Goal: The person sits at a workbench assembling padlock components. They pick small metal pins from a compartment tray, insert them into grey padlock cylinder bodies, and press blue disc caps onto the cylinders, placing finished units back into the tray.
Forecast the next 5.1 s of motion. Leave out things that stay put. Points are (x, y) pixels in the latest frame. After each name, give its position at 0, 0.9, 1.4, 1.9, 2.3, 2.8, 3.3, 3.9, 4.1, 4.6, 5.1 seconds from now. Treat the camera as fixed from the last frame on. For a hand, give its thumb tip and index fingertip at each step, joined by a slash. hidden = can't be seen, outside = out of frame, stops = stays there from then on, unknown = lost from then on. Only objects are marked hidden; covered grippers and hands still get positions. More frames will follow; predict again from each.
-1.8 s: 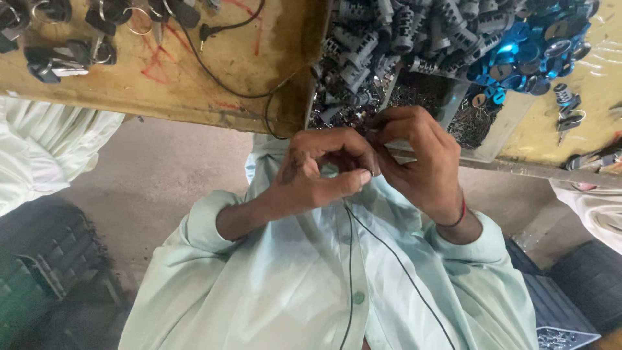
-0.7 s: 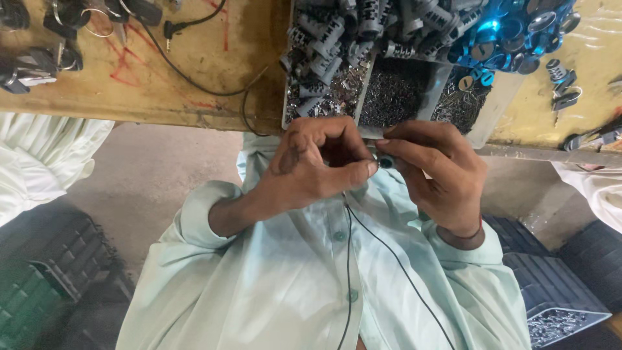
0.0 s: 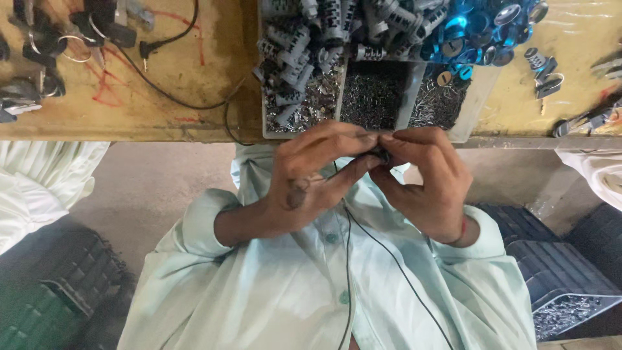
grey lock cylinder: (382, 154) (387, 158) (388, 162) (384, 189) (387, 194) (390, 174) (374, 172) (377, 157) (389, 177) hidden hidden
blue disc cap: (444, 79) (417, 160) (395, 166) (390, 191) (396, 200) (401, 173) (389, 175) (389, 160) (396, 167) hidden hidden
black keys on a ring with a lock cylinder: (546, 81) (546, 81) (546, 81) (546, 81) (546, 81) (550, 146) (412, 158) (398, 142) (390, 145) hidden hidden
left hand: (375, 169)/(376, 144) (373, 172)/(385, 164) (368, 184)/(377, 177) (375, 201)/(383, 197) (389, 201)/(406, 182) (391, 179)/(400, 156) (380, 185)/(389, 160) (381, 166)/(373, 146) (382, 176)/(375, 162) (306, 138)/(312, 117) (298, 131)/(311, 120)
right hand: (379, 160)/(393, 136) (423, 172)/(417, 152) (403, 172)/(409, 162) (393, 198)/(398, 159) (446, 170)/(455, 127) (511, 147)/(542, 146) (426, 170)/(438, 163) (370, 185)/(421, 154) (386, 192)/(408, 140) (377, 120)/(380, 106) (377, 116)/(385, 99)

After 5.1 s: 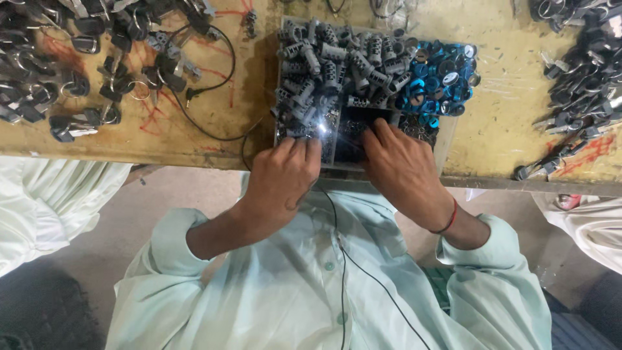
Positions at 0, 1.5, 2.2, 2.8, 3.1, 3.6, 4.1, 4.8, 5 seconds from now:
left hand: (298, 169)/(309, 158) (359, 181)/(363, 166) (357, 189)/(360, 177) (364, 187)/(365, 179) (367, 183)/(369, 174) (366, 181)/(370, 172) (358, 194)/(362, 186) (365, 233)/(366, 230) (357, 237)/(358, 232)
right hand: (365, 159)/(370, 145) (374, 176)/(370, 174) (399, 163)/(406, 154) (418, 152)/(419, 144) (413, 170)/(415, 164) (384, 185)/(384, 180) (367, 195)/(376, 188) (318, 162)/(310, 139) (321, 175)/(303, 143)

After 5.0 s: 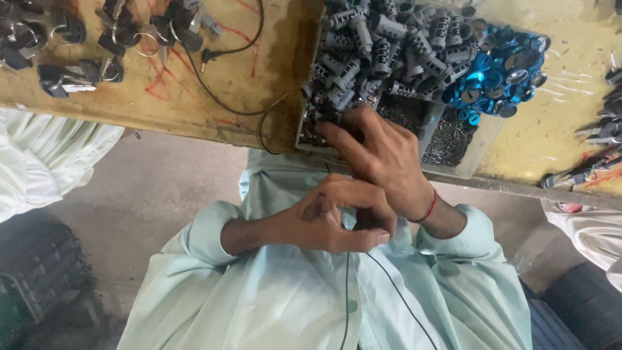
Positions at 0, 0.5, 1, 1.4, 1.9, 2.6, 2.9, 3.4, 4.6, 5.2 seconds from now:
grey lock cylinder: hidden hidden (361, 130) (374, 152) (375, 169) (384, 168) (386, 167) (384, 171) (389, 176) (389, 183)
left hand: (381, 239)/(382, 232) (369, 190)/(372, 188) (364, 220)/(366, 216) (357, 200)/(361, 195) (354, 194)/(357, 191) (373, 177)/(367, 172) (375, 175)/(365, 172) (374, 175)/(363, 174) (379, 179)/(369, 175) (385, 195)/(386, 172)
right hand: (345, 163)/(331, 128) (381, 159)/(385, 145) (355, 145)/(362, 123) (381, 156)/(377, 138) (382, 175)/(379, 155) (393, 167)/(389, 153) (396, 169)/(392, 153) (401, 168)/(387, 157) (396, 173)/(402, 164) (385, 184)/(400, 169)

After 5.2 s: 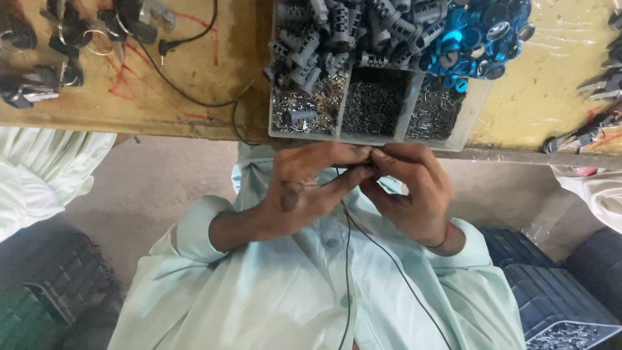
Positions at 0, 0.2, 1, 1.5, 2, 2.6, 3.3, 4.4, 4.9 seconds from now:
grey lock cylinder: (372, 162) (375, 162) (385, 159) (392, 157) (386, 167) (378, 166) (383, 152) (521, 78) (521, 78)
blue disc cap: hidden hidden hidden (405, 163) (391, 171) (388, 168) (389, 154) (525, 91) (525, 91)
pair of black keys on a ring: hidden hidden hidden hidden hidden outside (405, 158) (523, 111) (523, 111)
left hand: (369, 175)/(367, 151) (361, 172)/(367, 157) (377, 179)/(384, 172) (377, 174)/(386, 165) (380, 180)/(384, 173) (385, 175)/(400, 156) (375, 157)/(396, 134) (306, 154)/(319, 121) (308, 137)/(310, 130)
right hand: (370, 165)/(382, 147) (416, 116)/(419, 105) (430, 119)/(438, 113) (413, 171)/(415, 152) (403, 178)/(407, 154) (616, 54)/outside (417, 166)/(409, 141) (379, 134)/(379, 122) (372, 124)/(374, 114)

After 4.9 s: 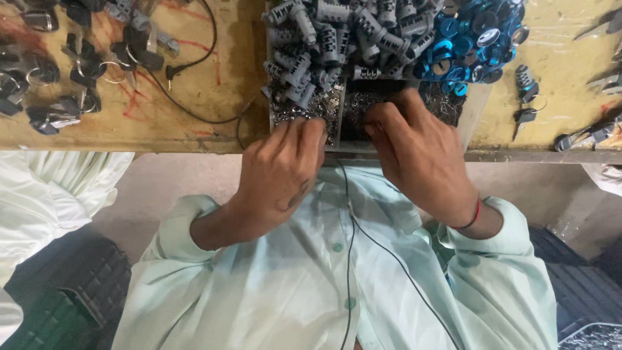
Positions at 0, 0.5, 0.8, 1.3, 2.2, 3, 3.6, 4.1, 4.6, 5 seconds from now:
grey lock cylinder: (302, 128) (302, 128) (302, 128) (302, 128) (302, 128) (302, 128) (302, 128) (302, 128) (301, 126) (357, 156)
left hand: (310, 146)/(311, 140) (358, 148)/(361, 138) (373, 150)/(380, 135) (372, 149)/(374, 132) (366, 146)/(368, 139) (368, 156)/(369, 149) (365, 168)/(366, 157) (354, 176)/(358, 164) (356, 217)/(356, 211) (351, 167)/(348, 164)
right hand: (373, 131)/(374, 122) (392, 138)/(393, 132) (397, 147)/(392, 146) (390, 144)/(396, 133) (434, 133)/(449, 128) (374, 165)/(386, 157) (378, 167)/(388, 158) (377, 172)/(374, 162) (334, 144)/(323, 120) (380, 152)/(368, 140)

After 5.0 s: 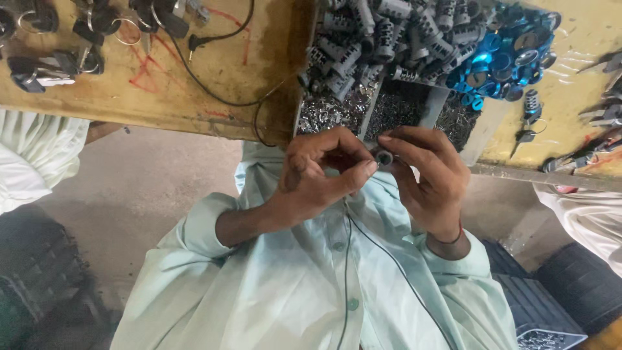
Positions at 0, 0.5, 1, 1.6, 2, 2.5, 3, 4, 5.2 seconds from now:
grey lock cylinder: (532, 101) (532, 101) (532, 101) (532, 101) (532, 101) (532, 101) (526, 104) (415, 132) (409, 127)
blue disc cap: (533, 114) (533, 114) (533, 114) (533, 114) (533, 114) (533, 114) (536, 118) (427, 142) hidden
pair of black keys on a ring: (528, 132) (528, 132) (528, 132) (528, 132) (528, 132) (528, 132) (532, 143) (429, 171) (416, 145)
grey lock cylinder: (384, 157) (390, 164) (396, 167) (408, 165) (418, 170) (417, 198) (417, 181) (395, 174) (406, 175)
blue disc cap: hidden hidden hidden (443, 147) (413, 181) (405, 206) (414, 187) (396, 174) (404, 164)
left hand: (370, 168)/(365, 164) (376, 165)/(367, 164) (382, 173)/(385, 152) (381, 181)/(396, 173) (389, 187)/(394, 180) (398, 212)/(424, 196) (405, 194)/(421, 176) (388, 182)/(393, 161) (396, 168)/(401, 151)
right hand: (394, 157)/(389, 143) (404, 157)/(395, 146) (389, 172)/(401, 149) (450, 149)/(455, 146) (425, 185)/(419, 170) (405, 209)/(412, 162) (517, 139)/(543, 140) (385, 185)/(454, 164) (389, 171)/(428, 159)

